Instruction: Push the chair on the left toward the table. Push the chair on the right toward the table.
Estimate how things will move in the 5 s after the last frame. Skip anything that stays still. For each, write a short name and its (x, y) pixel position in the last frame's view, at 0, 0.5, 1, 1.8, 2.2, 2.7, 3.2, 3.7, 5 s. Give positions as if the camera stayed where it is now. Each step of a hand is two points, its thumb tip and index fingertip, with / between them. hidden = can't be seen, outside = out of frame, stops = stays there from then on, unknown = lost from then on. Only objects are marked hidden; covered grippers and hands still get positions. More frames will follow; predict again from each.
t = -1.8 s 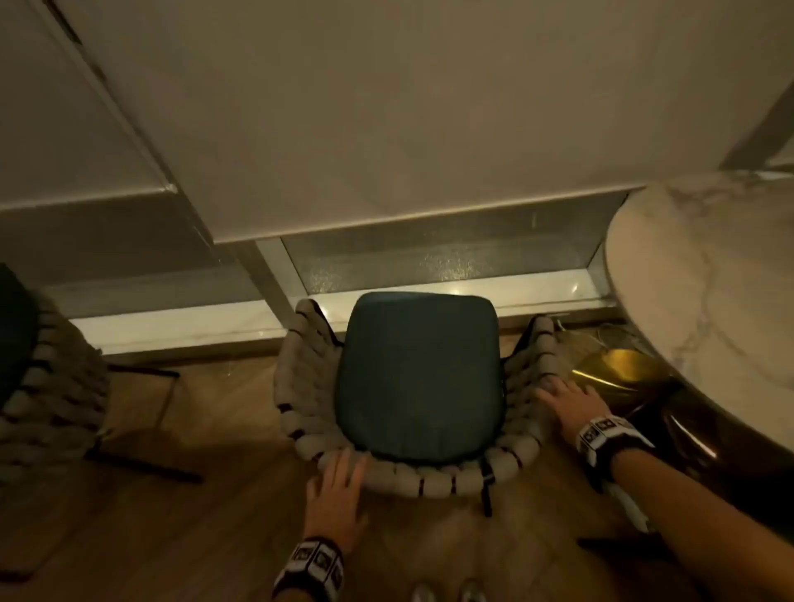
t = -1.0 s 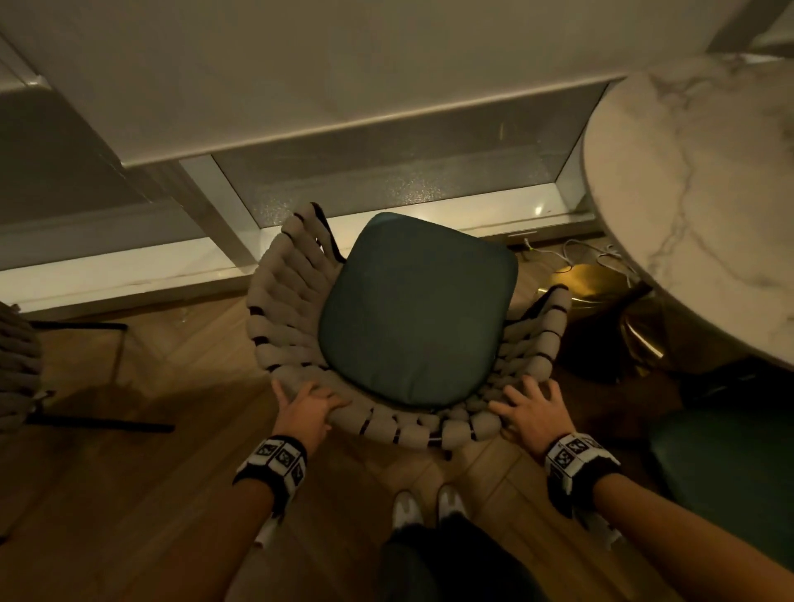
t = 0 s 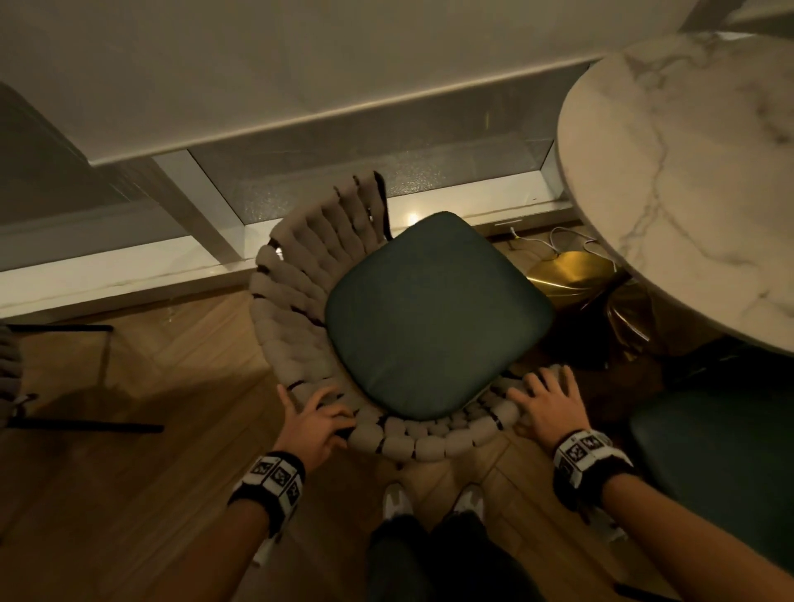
woven chair with green cushion: (407, 323) (422, 312) (425, 306) (430, 293) stops
woven chair with green cushion: (722, 465) (722, 465) (722, 465) (722, 465) (722, 465) (722, 465) (722, 465) (792, 506) outside
left hand: (339, 434)/(357, 417) (364, 443)/(382, 405) (350, 401)/(370, 382) (465, 420)/(468, 383) (612, 477)/(630, 442) outside outside outside outside
right hand: (522, 443)/(514, 405) (509, 413)/(497, 392) (489, 408)/(489, 394) (546, 426)/(540, 377) outside/(771, 560) outside outside outside outside

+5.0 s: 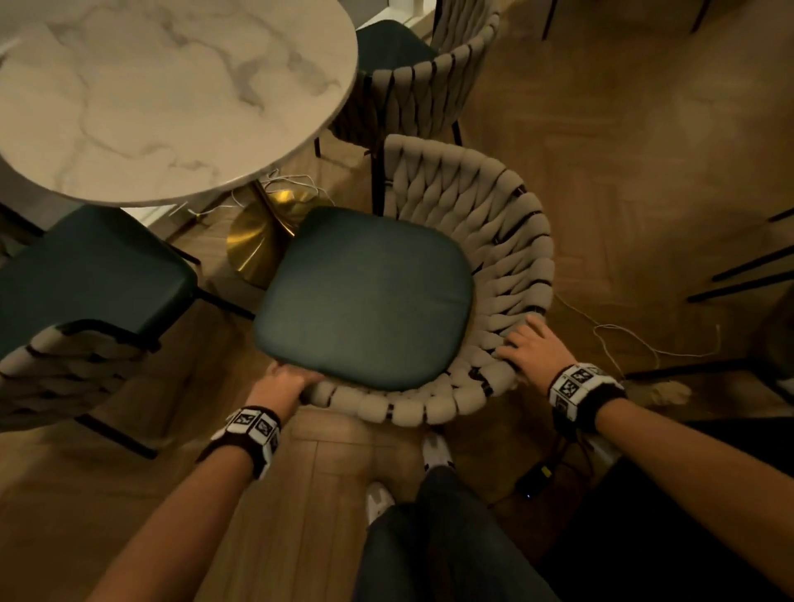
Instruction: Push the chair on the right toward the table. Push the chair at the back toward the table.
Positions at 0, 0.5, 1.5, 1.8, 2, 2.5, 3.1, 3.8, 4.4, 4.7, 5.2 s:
woven chair with green cushion: (395, 298) (404, 289) (374, 297) (390, 298) (376, 296) (332, 284) stops
woven chair with green cushion: (409, 68) (409, 68) (409, 68) (409, 68) (409, 68) (409, 68) (409, 68) (409, 68) (413, 37) (422, 22) (426, 14)
left hand: (301, 390)/(325, 371) (374, 408)/(395, 384) (322, 417)/(331, 393) (335, 409)/(344, 385) (316, 402)/(322, 376) (388, 344)/(374, 329) (487, 152)/(484, 149) (399, 70)/(385, 56) (404, 83)/(399, 74) (477, 49)/(462, 48) (391, 56)/(384, 36)
right hand: (520, 386)/(504, 360) (546, 310)/(522, 300) (501, 277)/(484, 275) (522, 284)/(503, 278) (509, 279)/(488, 273) (495, 261)/(469, 251) (570, 125)/(540, 115) (480, 48)/(456, 33) (479, 64)/(458, 59) (509, 16)/(491, 21) (488, 45)/(467, 39)

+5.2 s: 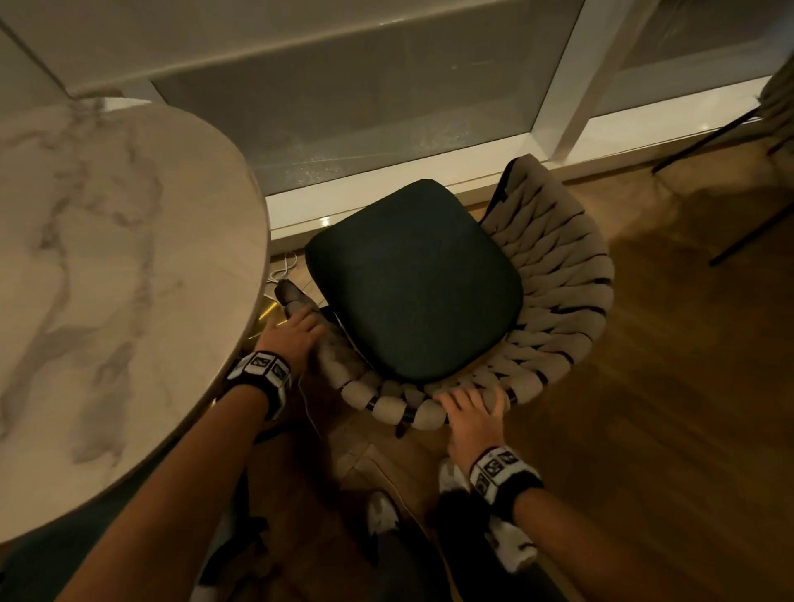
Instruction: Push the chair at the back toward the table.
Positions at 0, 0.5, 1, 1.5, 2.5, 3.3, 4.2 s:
woven chair with green cushion: (440, 292) (443, 304) (432, 311) (435, 297) (391, 246) (383, 255) (376, 234)
left hand: (310, 369)/(329, 326) (363, 410)/(375, 381) (412, 449)/(414, 407) (424, 426)/(413, 402) (374, 358)/(371, 341) (394, 366)/(384, 334) (384, 337)/(377, 318)
right hand: (456, 442)/(437, 403) (535, 441)/(517, 422) (561, 387)/(536, 364) (537, 407)/(513, 388) (470, 299)/(508, 260) (445, 332)/(453, 264) (426, 326)/(421, 313)

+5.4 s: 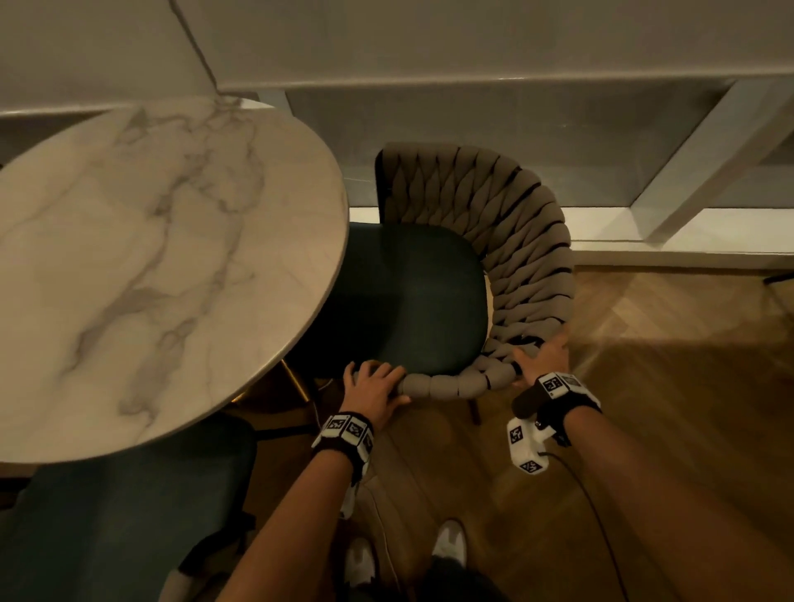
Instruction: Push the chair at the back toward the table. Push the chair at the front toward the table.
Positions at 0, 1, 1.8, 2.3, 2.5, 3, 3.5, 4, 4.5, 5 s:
woven chair with green cushion: (124, 515) outside outside outside outside outside outside outside outside outside
woven chair with green cushion: (428, 285) (331, 355) stops
left hand: (407, 395)/(406, 370) outside outside outside outside outside outside outside outside outside
right hand: (514, 353)/(554, 326) outside outside outside/(164, 572) outside/(184, 548) outside/(187, 587) outside outside outside/(199, 595) outside/(175, 600)

